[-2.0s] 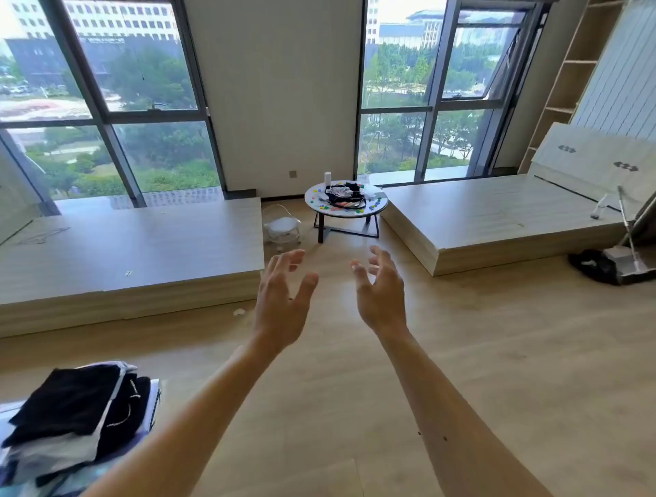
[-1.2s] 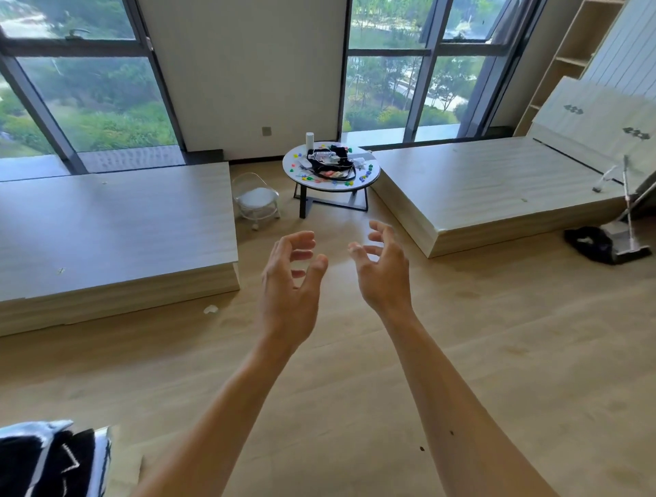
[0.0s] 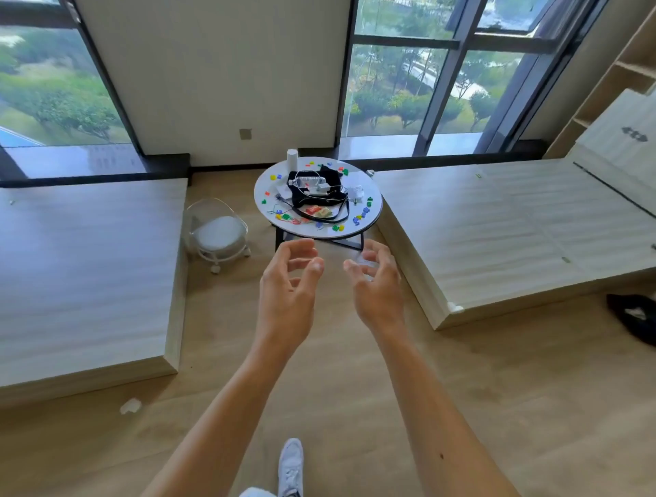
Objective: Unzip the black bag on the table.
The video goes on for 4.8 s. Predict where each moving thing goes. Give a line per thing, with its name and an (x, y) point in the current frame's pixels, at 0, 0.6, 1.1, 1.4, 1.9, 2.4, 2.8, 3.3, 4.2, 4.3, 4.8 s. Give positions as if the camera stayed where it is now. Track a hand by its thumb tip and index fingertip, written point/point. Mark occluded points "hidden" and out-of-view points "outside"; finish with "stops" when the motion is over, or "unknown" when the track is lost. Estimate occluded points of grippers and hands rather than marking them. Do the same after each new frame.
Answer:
left hand: (317, 257)/(319, 244) (357, 154)/(357, 152) (351, 129)/(352, 127) (341, 127)/(341, 128) (334, 155)/(334, 157) (331, 195)/(329, 197) (330, 201)/(325, 201) (327, 197)/(324, 197) (326, 200)/(324, 199) (326, 198)/(325, 198) (309, 196)/(308, 196)
right hand: (348, 258)/(365, 239) (365, 167)/(372, 160) (358, 142)/(361, 140) (348, 139)/(351, 138) (339, 160)/(342, 159) (338, 196)/(336, 192) (335, 197)/(334, 199) (334, 193)/(335, 194) (328, 203)/(328, 198) stops

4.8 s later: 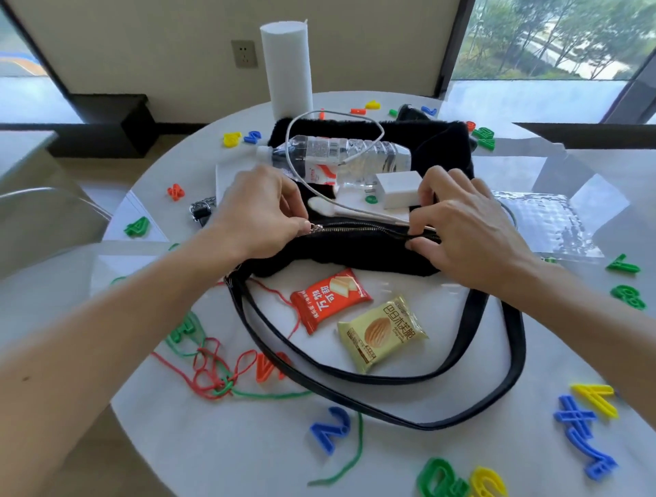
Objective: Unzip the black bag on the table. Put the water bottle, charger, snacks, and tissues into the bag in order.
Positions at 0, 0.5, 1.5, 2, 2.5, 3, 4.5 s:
black furry shoulder bag: (359, 205) (351, 200) (360, 220) (366, 216) (366, 216) (356, 197) (350, 205)
clear plastic water bottle: (336, 162) (336, 162) (310, 158) (338, 154) (363, 144) outside (536, 112)
left hand: (311, 224)/(305, 225) (250, 253)/(243, 256) (313, 215)/(308, 217) (287, 164)/(271, 166) (230, 80)/(234, 83) (323, 208)/(305, 185) (338, 225)/(319, 199)
right hand: (404, 248)/(418, 240) (402, 248)/(416, 242) (308, 183)/(306, 136) (342, 171)/(314, 129) (383, 156)/(332, 110) (482, 0)/outside (393, 224)/(384, 168)

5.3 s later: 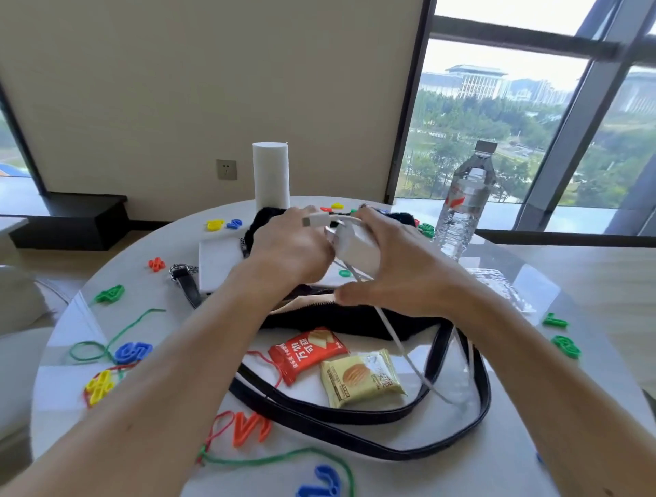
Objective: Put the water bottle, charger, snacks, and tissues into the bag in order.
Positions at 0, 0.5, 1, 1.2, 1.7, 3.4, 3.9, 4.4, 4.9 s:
black furry shoulder bag: (338, 282) (338, 282) (345, 278) (339, 278) (339, 277) (319, 265) (328, 274) (333, 282) (335, 278)
white charger with cable: (357, 246) (514, 76) (493, 280) (485, 286) hidden hidden hidden (488, 310) (488, 310)
red snack packet: (308, 353) (308, 353) (308, 353) (308, 353) (308, 353) (308, 353) (308, 353) (308, 353) (330, 360)
yellow snack packet: (362, 377) (362, 377) (362, 377) (362, 377) (362, 377) (362, 377) (362, 377) (362, 377) (375, 378)
left hand: (322, 231)/(321, 240) (339, 271)/(338, 247) (341, 312)/(342, 290) (331, 292)/(337, 293) (319, 303)/(323, 293) (310, 290)/(342, 199) (305, 291)/(333, 223) (323, 291)/(328, 289) (334, 366)/(332, 349)
right hand: (332, 291)/(348, 241) (489, 126)/(496, 89) (490, 296)/(504, 286) (459, 302)/(495, 293) (389, 261)/(397, 237) (324, 268)/(328, 248) (304, 283)/(310, 269) (378, 371)/(359, 344) (388, 403)/(383, 368)

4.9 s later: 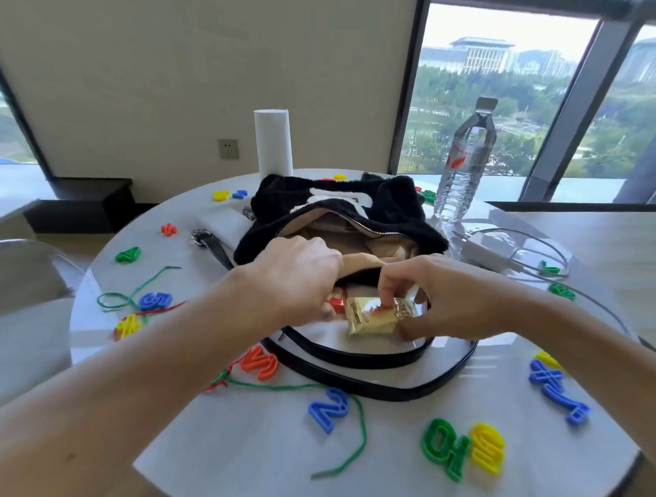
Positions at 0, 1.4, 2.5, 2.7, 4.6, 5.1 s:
black furry shoulder bag: (338, 225) (336, 229) (335, 219) (346, 223) (360, 206) (360, 206)
white charger with cable: (487, 252) (487, 252) (487, 252) (487, 252) outside (419, 101)
red snack packet: (336, 303) (364, 241) (361, 232) stops
yellow snack packet: (378, 316) (383, 229) hidden hidden hidden hidden
left hand: (340, 308)/(338, 289) (306, 228)/(298, 218) (299, 241)/(311, 217) (317, 244)/(324, 231) (407, 151)/(411, 153) (458, 109)/(429, 115)
right hand: (390, 335)/(385, 304) (373, 248)/(391, 231) (339, 254)/(348, 256) (410, 216)/(415, 223) (535, 49)/(545, 24) (395, 139)/(390, 124)

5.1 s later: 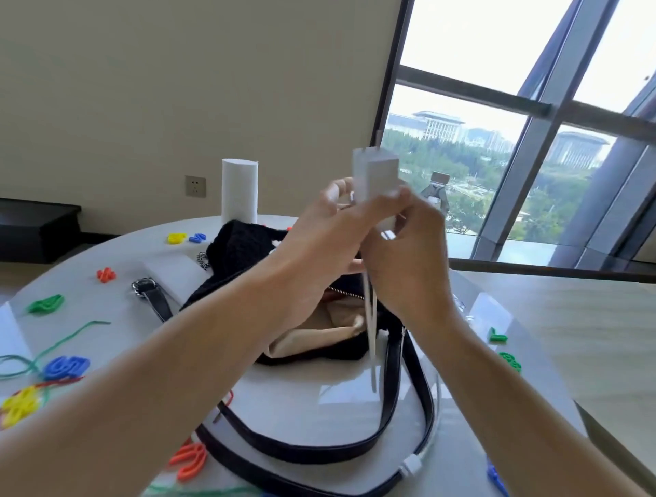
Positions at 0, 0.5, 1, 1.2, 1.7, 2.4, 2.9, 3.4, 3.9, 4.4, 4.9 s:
black furry shoulder bag: (292, 302) (292, 302) (292, 302) (292, 302) (292, 302) (292, 302) (292, 302) (292, 302) (292, 302) (304, 285) (253, 283)
white charger with cable: (375, 184) (295, 165) (294, 205) (301, 215) (242, 158) (298, 222) (304, 220) (329, 215) (369, 227) (438, 178) (289, 243)
left hand: (411, 197)/(386, 193) (321, 187)/(331, 182) (326, 207)/(328, 209) (333, 196)/(342, 201) (298, 153)/(280, 152) (341, 228)/(340, 228) (347, 221)/(339, 213) (370, 213)/(364, 205) (377, 222)/(364, 259) (269, 287)/(263, 264) (281, 268)/(280, 245)
right hand: (352, 214)/(349, 199) (356, 285)/(376, 227) (374, 204)/(375, 236) (335, 207)/(347, 238) (342, 270)/(368, 285) (369, 239)/(341, 234) (337, 246)/(325, 229) (333, 261)/(324, 216) (341, 244)/(347, 243) (392, 211)/(398, 183) (294, 291)/(284, 256)

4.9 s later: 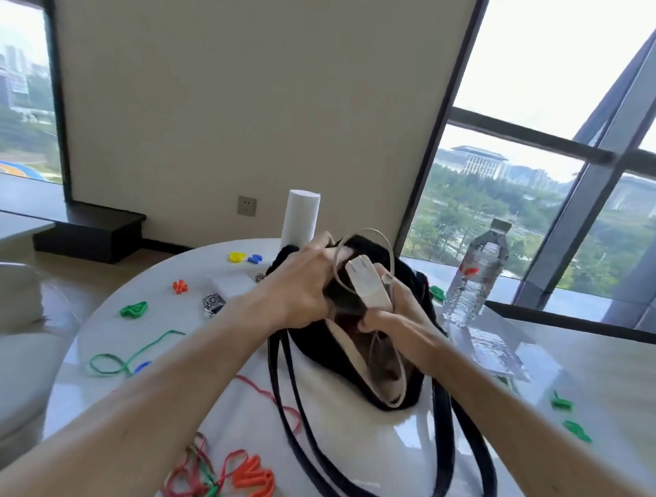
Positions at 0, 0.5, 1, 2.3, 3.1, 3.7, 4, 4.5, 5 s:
black furry shoulder bag: (348, 323) (337, 315) (336, 323) (372, 360) (372, 360) (364, 342) (371, 328) (378, 336) (397, 346)
flat white rectangular power bank: (233, 284) (233, 284) (233, 284) (247, 278) (439, 267) (376, 315) (347, 306) (349, 320) (369, 326)
left hand: (347, 303)/(350, 281) (344, 305)/(381, 269) (330, 339)/(345, 328) (251, 302)/(239, 284) (408, 269)/(404, 272) (343, 309)/(357, 275) (335, 301)/(348, 280) (328, 330)/(360, 291) (337, 312)/(357, 317)
right hand: (361, 327)/(351, 291) (368, 314)/(375, 283) (359, 362)/(345, 342) (359, 366)/(361, 334) (437, 280)/(443, 269) (397, 329)/(393, 304) (359, 314)/(358, 297) (366, 342)/(362, 335) (537, 387)/(489, 342)

